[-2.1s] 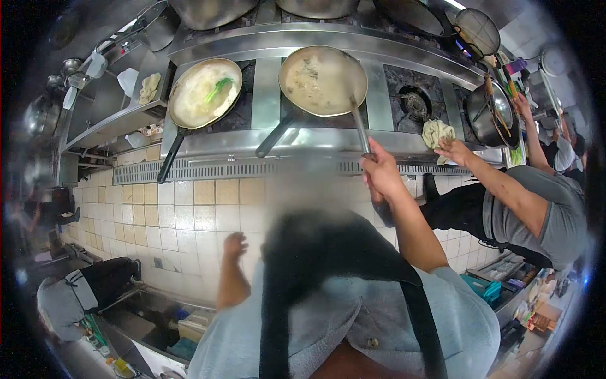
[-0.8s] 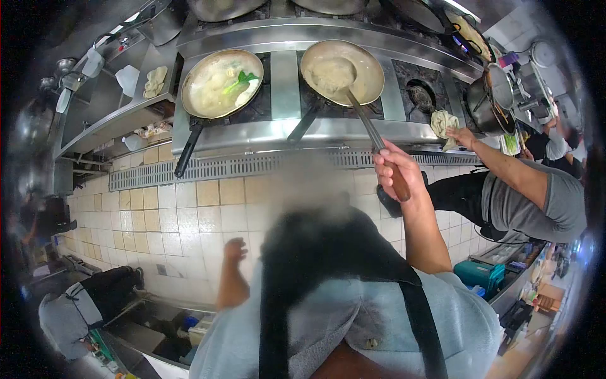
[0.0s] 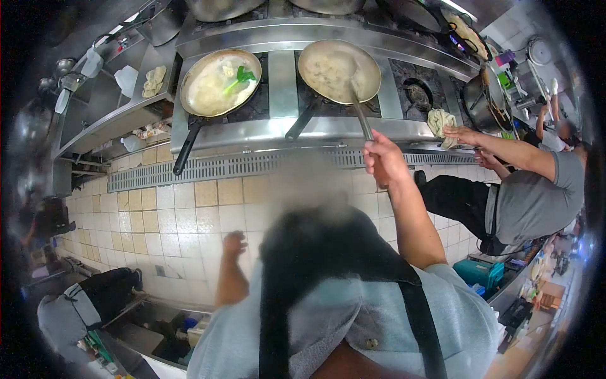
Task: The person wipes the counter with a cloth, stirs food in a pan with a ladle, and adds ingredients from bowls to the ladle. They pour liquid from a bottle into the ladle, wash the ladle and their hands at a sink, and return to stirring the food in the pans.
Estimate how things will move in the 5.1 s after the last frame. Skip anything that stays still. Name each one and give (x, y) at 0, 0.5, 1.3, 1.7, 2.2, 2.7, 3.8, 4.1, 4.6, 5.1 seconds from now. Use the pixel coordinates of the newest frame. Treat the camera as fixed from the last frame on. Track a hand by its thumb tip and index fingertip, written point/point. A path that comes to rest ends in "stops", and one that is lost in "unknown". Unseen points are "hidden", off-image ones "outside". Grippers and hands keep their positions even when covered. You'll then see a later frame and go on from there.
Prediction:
long steel ladle with wooden handle: (363, 118) (381, 122) (384, 122) (409, 117) (356, 117) (332, 110) (95, 111) (102, 96) (103, 79) (108, 76)
left hand: (241, 230)/(241, 229) (241, 242)/(241, 240) (265, 252)/(264, 251) (268, 257)/(266, 254) (241, 273)/(239, 269) (191, 277)/(196, 275) (112, 201)/(115, 199) (94, 140)/(98, 136) (109, 87)/(112, 87) (132, 81)/(135, 86)
right hand: (371, 142)/(373, 128) (389, 160)/(388, 138) (409, 141)/(396, 130) (416, 157)/(413, 132) (374, 136)/(368, 127) (323, 145)/(338, 125) (94, 130)/(102, 117) (98, 113)/(111, 101) (95, 97)/(107, 86) (90, 99)/(103, 89)

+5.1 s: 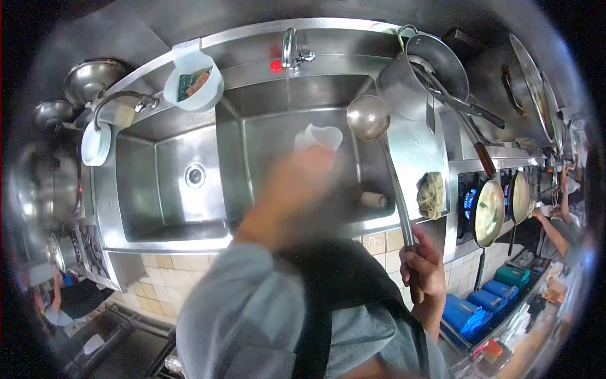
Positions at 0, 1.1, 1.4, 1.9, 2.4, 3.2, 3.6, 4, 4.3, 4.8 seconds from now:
long steel ladle with wooden handle: (396, 186) (313, 140) (264, 108) (246, 91) (239, 92) (248, 99) (277, 132) (311, 154) (329, 170) (333, 164)
white cut plastic jug: (319, 140) (330, 153) stops
left hand: (332, 148)/(322, 151) (290, 102)/(291, 102) (253, 96)/(273, 91) (276, 84)/(293, 80) (277, 98)/(282, 102) (276, 94)/(298, 92) (280, 124)/(289, 123) (292, 120)/(288, 122) (308, 103)/(296, 91) (293, 108)/(295, 113)
right hand: (408, 254)/(410, 223) (330, 150)/(325, 145) (265, 99)/(262, 104) (239, 65)/(236, 81) (235, 59)/(234, 82) (259, 60)/(252, 78) (287, 139)/(285, 139) (345, 193)/(339, 172) (354, 216)/(351, 191) (359, 207)/(354, 187)

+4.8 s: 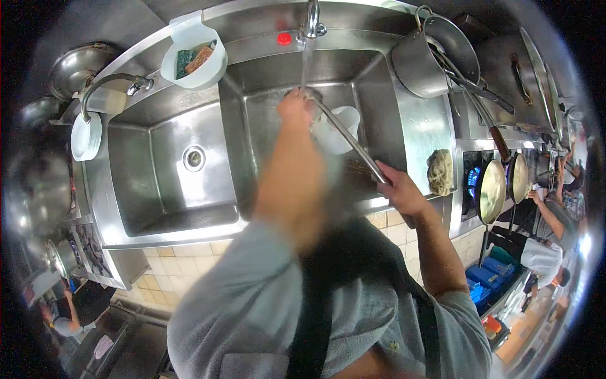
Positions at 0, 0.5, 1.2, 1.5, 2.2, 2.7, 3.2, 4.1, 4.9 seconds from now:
long steel ladle with wooden handle: (350, 140) (344, 154) (399, 155) (414, 155) (433, 268) (386, 311) (430, 309) (513, 228) (517, 215)
left hand: (302, 83)/(302, 88) (316, 95)/(304, 95) (327, 80)/(319, 74) (327, 34)/(319, 28) (311, 13)/(318, 27) (455, 173)/(457, 152) (443, 187)/(450, 165) (420, 215)/(416, 205) (430, 244)/(423, 238)
right hand: (377, 185)/(372, 164) (376, 190)/(363, 178) (411, 204)/(411, 175) (426, 223)/(437, 198) (412, 314)/(428, 305) (379, 325)/(386, 320) (421, 319)/(425, 317) (513, 252)/(518, 244) (530, 234)/(529, 231)

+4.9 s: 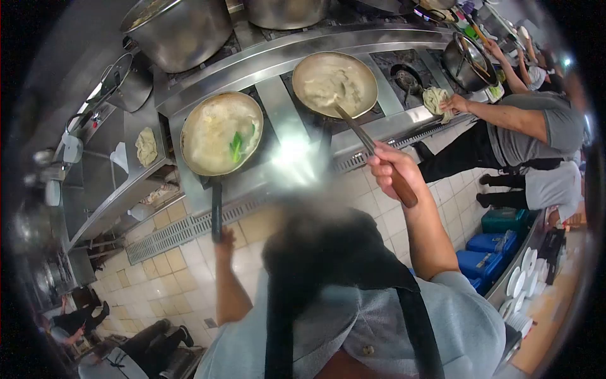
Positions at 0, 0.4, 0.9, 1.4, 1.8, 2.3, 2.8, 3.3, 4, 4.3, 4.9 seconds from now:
long steel ladle with wooden handle: (362, 135) (397, 116) (383, 127) (400, 112) (377, 114) (370, 114) (373, 118) stops
crumpled beige cloth: (146, 147) (146, 147) (146, 147) (146, 147) (146, 147) (145, 145) (170, 162) (296, 156) (334, 138) (411, 132) (353, 56)
left hand: (231, 232)/(229, 228) (281, 281)/(279, 273) (302, 267)/(298, 266) (297, 277)/(295, 278) (225, 258)/(221, 257) (150, 146)/(140, 142) (170, 178)/(171, 164) (306, 171)/(302, 153) (341, 155)/(335, 138) (407, 150)/(406, 129) (367, 276)/(354, 274)
right hand: (381, 146)/(375, 142) (414, 149)/(410, 128) (413, 131)/(395, 125) (421, 142)/(414, 119) (398, 139)/(391, 124) (413, 135)/(417, 124) (405, 185)/(407, 173) (443, 212)/(443, 205) (453, 206)/(452, 200) (417, 136)/(407, 131) (359, 60)/(351, 51)

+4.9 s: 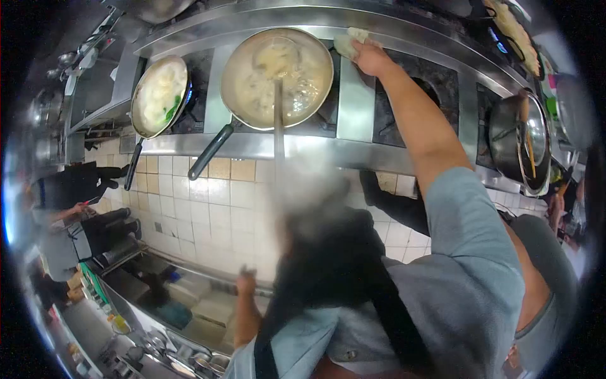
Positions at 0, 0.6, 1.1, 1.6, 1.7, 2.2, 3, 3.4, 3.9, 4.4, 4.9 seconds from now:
long steel ladle with wooden handle: (278, 133) (278, 133) (278, 133) (278, 133) (278, 133) (278, 133) (284, 146) (279, 138) (312, 139) (268, 160) (308, 149)
crumpled beige cloth: (351, 43) (356, 108) (281, 134) (167, 192) (168, 183) (102, 130) (119, 93) stops
left hand: (257, 271)/(248, 261) (235, 268)/(232, 261) (202, 249)/(200, 243) (165, 196)/(168, 187) (160, 192)/(163, 185) (96, 133)/(97, 126) (182, 219)/(184, 217) (193, 214)/(196, 210) (197, 212)/(198, 206) (196, 215)/(198, 211) (198, 209)/(199, 207)
right hand: (353, 50)/(349, 35) (350, 127)/(352, 107) (275, 156)/(271, 138) (173, 193)/(169, 182) (183, 189)/(178, 176) (264, 216)/(272, 213) (277, 205)/(297, 188) (257, 184)/(262, 169) (277, 187)/(296, 160) (254, 215)/(250, 201) (270, 205)/(288, 176)

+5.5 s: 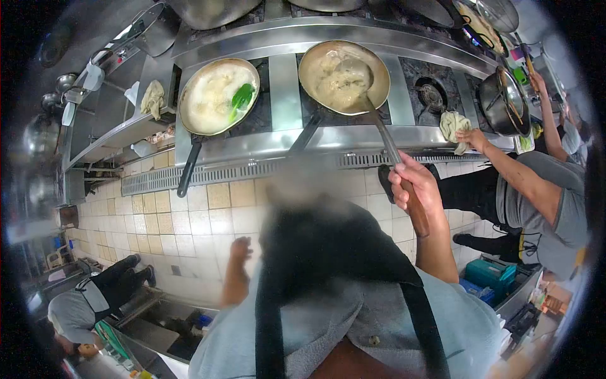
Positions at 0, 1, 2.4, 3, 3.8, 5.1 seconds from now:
long steel ladle with wooden handle: (383, 133) (369, 128) (407, 130) (383, 122) (402, 127) (411, 124)
left hand: (247, 235)/(248, 235) (248, 235)/(247, 233) (250, 230)/(249, 229) (250, 231)/(249, 230) (252, 228)/(250, 228) (233, 170)/(230, 155)
right hand: (402, 162)/(391, 150) (398, 152)/(391, 150) (407, 168)/(410, 143) (380, 151)/(386, 131) (406, 165)/(407, 141) (409, 174)/(417, 145)

